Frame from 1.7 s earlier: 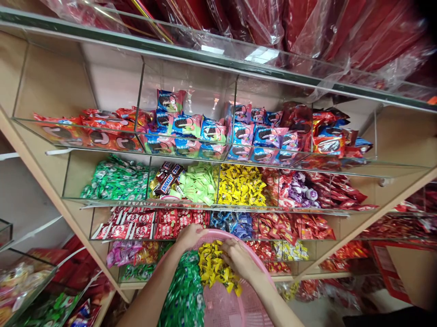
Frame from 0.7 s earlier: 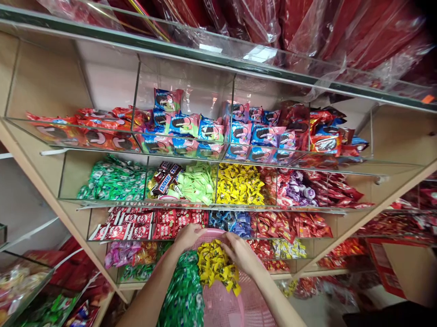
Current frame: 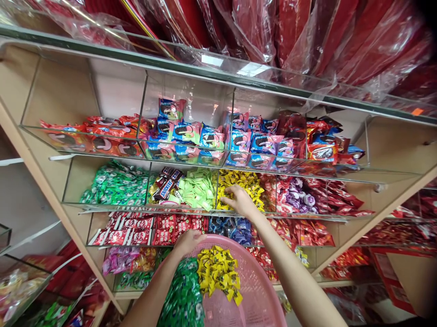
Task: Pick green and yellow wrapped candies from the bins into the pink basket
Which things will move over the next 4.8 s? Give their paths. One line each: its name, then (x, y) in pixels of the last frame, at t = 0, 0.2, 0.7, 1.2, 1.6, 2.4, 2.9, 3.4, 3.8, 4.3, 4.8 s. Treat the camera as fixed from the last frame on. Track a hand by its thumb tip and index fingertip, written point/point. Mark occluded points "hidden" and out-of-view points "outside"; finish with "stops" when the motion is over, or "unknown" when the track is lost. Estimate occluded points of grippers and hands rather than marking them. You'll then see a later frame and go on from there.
yellow wrapped candy: hidden hidden (229, 195) (240, 187) (218, 233) (210, 248) (210, 244) (211, 250) (209, 249) hidden hidden
right hand: (223, 198)/(224, 192) (220, 201)/(223, 192) (225, 196)/(227, 191) (242, 187)/(241, 189) (218, 233)/(219, 231) (213, 249)/(209, 245) (213, 246)/(206, 240) (214, 251)/(208, 247) (215, 250)/(210, 251) (214, 251)/(210, 254) (212, 249)/(209, 249)

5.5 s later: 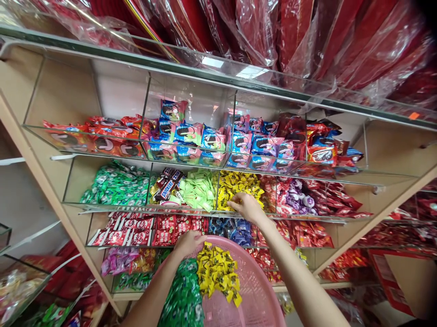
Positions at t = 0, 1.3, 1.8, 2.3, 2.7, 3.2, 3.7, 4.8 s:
yellow wrapped candy: (230, 203) (223, 227) (214, 243) (211, 246) (218, 241) hidden hidden hidden
right hand: (228, 202)/(232, 202) (226, 229)/(223, 221) (217, 245)/(215, 241) (213, 250)/(212, 244) (218, 245)/(219, 240) (232, 265)/(226, 261) (228, 255)/(227, 254) (229, 227)/(225, 228)

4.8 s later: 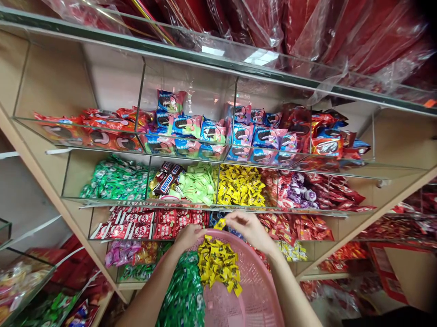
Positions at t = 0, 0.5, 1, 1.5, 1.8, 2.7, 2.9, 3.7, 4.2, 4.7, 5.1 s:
yellow wrapped candy: (220, 223) (223, 248) (221, 250) hidden hidden hidden hidden hidden hidden hidden hidden
right hand: (230, 221)/(226, 222) (231, 252)/(228, 256) (230, 258)/(224, 260) (228, 255)/(224, 257) (230, 259)/(225, 261) (227, 258)/(222, 259) (228, 259)/(223, 260) (221, 254)/(222, 256) (230, 197)/(227, 190) (222, 197)/(221, 185) (223, 192)/(224, 189)

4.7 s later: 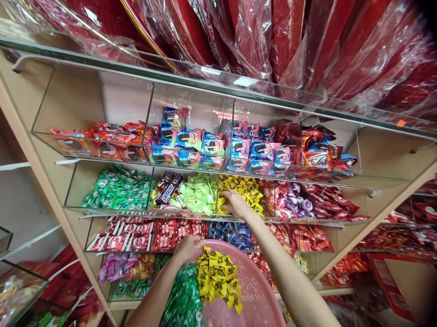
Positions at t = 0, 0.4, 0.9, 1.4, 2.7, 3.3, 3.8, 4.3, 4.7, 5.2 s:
pink plastic basket: (218, 299) (218, 301) (218, 307) (218, 309) (218, 309) (218, 308) stops
yellow wrapped candy: hidden (225, 201) (238, 190) (222, 250) (221, 257) (223, 262) hidden hidden hidden hidden
yellow wrapped candy: hidden hidden hidden hidden hidden hidden hidden (237, 195) (243, 209) (220, 251)
right hand: (222, 206)/(220, 195) (222, 202)/(223, 198) (240, 195)/(241, 192) (226, 254)/(227, 254) (226, 256)/(219, 254) (232, 270)/(227, 268) (228, 257)/(229, 260) (238, 195)/(239, 196) (242, 214)/(239, 214) (223, 248)/(220, 251)

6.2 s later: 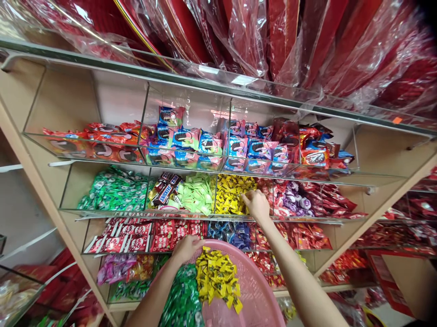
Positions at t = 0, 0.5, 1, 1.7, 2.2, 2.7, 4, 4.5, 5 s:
pink plastic basket: (218, 300) (217, 302) (217, 305) (216, 309) (215, 308) (214, 305) (206, 303) (205, 311) (202, 319)
yellow wrapped candy: (243, 197) (242, 200) (244, 213) (231, 258) (228, 260) hidden hidden hidden hidden
yellow wrapped candy: hidden hidden hidden hidden hidden hidden hidden (226, 196) (233, 203)
left hand: (205, 240)/(196, 249) (205, 240)/(197, 250) (205, 240)/(197, 250) (206, 240)/(197, 249) (206, 240)/(198, 249) (206, 241)/(197, 249) (200, 242)/(192, 252) (199, 246)/(192, 256) (195, 244)/(187, 254)
right hand: (243, 194)/(246, 197) (242, 196)/(245, 202) (244, 215)/(242, 218) (236, 255)/(234, 263) (233, 257)/(229, 261) (231, 260)/(228, 260) (230, 226)/(231, 234) (222, 196)/(225, 196) (233, 204)/(232, 205)

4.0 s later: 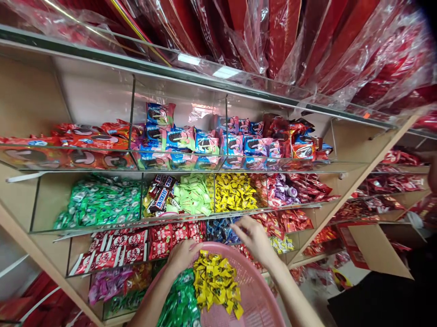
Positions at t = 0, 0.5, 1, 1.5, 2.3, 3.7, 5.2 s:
pink plastic basket: (214, 302) (214, 309) (213, 317) (217, 320) (218, 306) (220, 313) (221, 302)
yellow wrapped candy: hidden (223, 194) (234, 201) (212, 258) hidden hidden hidden
yellow wrapped candy: hidden hidden hidden hidden (230, 200) (202, 269) hidden
right hand: (234, 224)/(234, 232) (219, 194)/(222, 193) (235, 203)/(233, 203) (215, 253)/(213, 255) (229, 200)/(228, 198) (205, 269)/(208, 269) (228, 197)/(235, 196)

